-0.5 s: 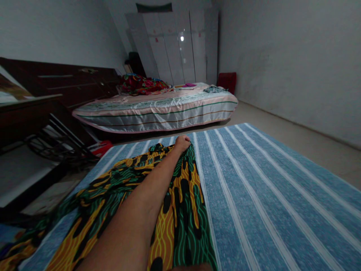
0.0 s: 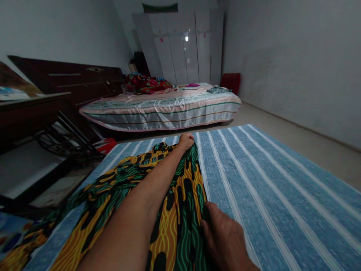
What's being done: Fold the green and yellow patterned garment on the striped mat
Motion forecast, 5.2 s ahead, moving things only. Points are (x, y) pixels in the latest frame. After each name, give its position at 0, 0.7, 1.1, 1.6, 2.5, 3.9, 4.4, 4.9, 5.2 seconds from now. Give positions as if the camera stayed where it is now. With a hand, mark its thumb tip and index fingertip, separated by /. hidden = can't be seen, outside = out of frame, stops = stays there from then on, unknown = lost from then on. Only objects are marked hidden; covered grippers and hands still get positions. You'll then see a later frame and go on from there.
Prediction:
green and yellow patterned garment: (159, 213) (166, 215) (158, 216) (158, 216) (140, 228) (138, 227) (144, 222) (144, 221) (147, 219)
left hand: (192, 144)/(195, 140) (194, 142)/(196, 139) (191, 144)/(196, 143) (198, 155)/(199, 151) (207, 181)/(203, 169) (197, 189)/(199, 177) (145, 178)/(147, 171) (103, 182)/(107, 181) (109, 181)/(108, 182)
right hand: (210, 222)/(205, 211) (216, 219)/(209, 222) (215, 218)/(210, 226) (215, 220)/(210, 228) (214, 221)/(210, 227) (190, 177)/(191, 174) (193, 181)/(191, 180) stops

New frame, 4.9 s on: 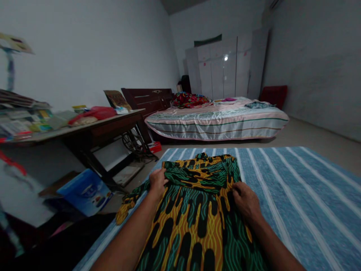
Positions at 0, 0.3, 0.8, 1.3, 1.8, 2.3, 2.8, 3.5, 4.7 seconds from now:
green and yellow patterned garment: (192, 211) (194, 210) (189, 210) (189, 210) (191, 211) (193, 209) (193, 210) (190, 205) (189, 198)
left hand: (166, 171)/(168, 171) (169, 172)/(169, 172) (163, 168)/(163, 169) (195, 172)/(191, 174) (204, 172)/(202, 170) (207, 176)/(203, 179) (217, 170)/(216, 169) (226, 175)/(225, 179) (223, 168)/(221, 170)
right hand: (235, 190)/(232, 189) (236, 189)/(232, 188) (236, 189)/(231, 188) (235, 189)/(231, 188) (235, 190)/(231, 189) (235, 189)/(230, 189) (235, 189)/(231, 188) (223, 185)/(229, 185) (232, 176)/(229, 173)

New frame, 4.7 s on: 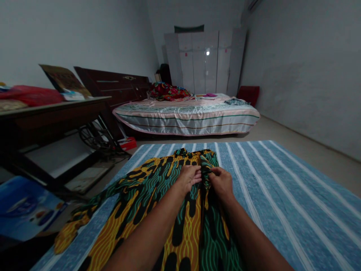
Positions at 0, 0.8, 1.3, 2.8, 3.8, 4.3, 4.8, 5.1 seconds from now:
green and yellow patterned garment: (164, 205) (164, 201) (167, 198) (172, 196) (171, 198) (172, 199) stops
left hand: (202, 166)/(200, 169) (206, 158)/(213, 166) unknown
right hand: (211, 174)/(209, 171) (211, 171)/(208, 168) (209, 172)/(206, 169) (209, 169)/(208, 167) (209, 169)/(207, 167) (209, 168)/(207, 167) (205, 171)/(204, 169) (205, 169)/(205, 167)

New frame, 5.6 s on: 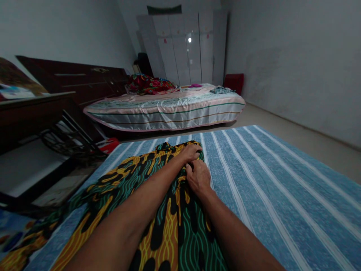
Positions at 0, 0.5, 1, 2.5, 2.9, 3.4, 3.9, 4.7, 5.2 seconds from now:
green and yellow patterned garment: (159, 207) (159, 211) (159, 208) outside outside outside outside outside outside
left hand: (196, 154)/(202, 152) (202, 154)/(202, 151) (193, 152)/(193, 152) outside/(204, 269) outside outside outside outside/(191, 267) (199, 251)/(201, 240)
right hand: (189, 164)/(189, 164) (189, 166)/(192, 165) (199, 156)/(196, 164) (211, 239)/(209, 216) (218, 269)/(216, 238) outside outside outside outside

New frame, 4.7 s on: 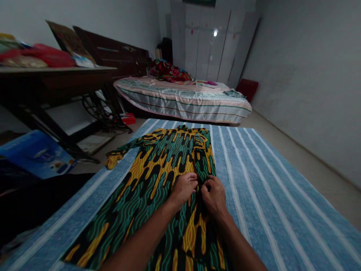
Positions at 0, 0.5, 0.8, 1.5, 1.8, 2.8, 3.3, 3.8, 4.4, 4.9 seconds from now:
left hand: (198, 182)/(199, 177) (201, 175)/(203, 171) (201, 175)/(202, 172) (200, 163)/(201, 164) (204, 155)/(208, 155) (204, 157)/(210, 158) (207, 157)/(210, 160) (207, 161)/(211, 168) (204, 180)/(215, 186) (207, 216)/(215, 222)
right hand: (206, 186)/(203, 187) (210, 189)/(208, 189) (204, 183)/(202, 181) (207, 174)/(204, 177) (206, 173)/(203, 174) (206, 173)/(203, 174) (206, 172)/(203, 175) (205, 172)/(202, 175) (204, 175)/(201, 177) (210, 180)/(209, 179)

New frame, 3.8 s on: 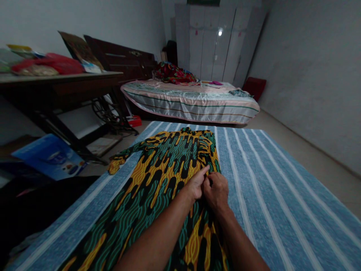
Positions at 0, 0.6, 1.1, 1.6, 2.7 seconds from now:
green and yellow patterned garment: (166, 182) (169, 183) (169, 187) (167, 191) (169, 189)
left hand: (211, 166)/(215, 174) (208, 188)/(220, 195) (210, 230)/(220, 238) (212, 251)/(210, 240) (190, 263)/(193, 248)
right hand: (209, 179)/(206, 182) (208, 182)/(205, 184) (214, 188)/(214, 187) outside/(227, 258) outside

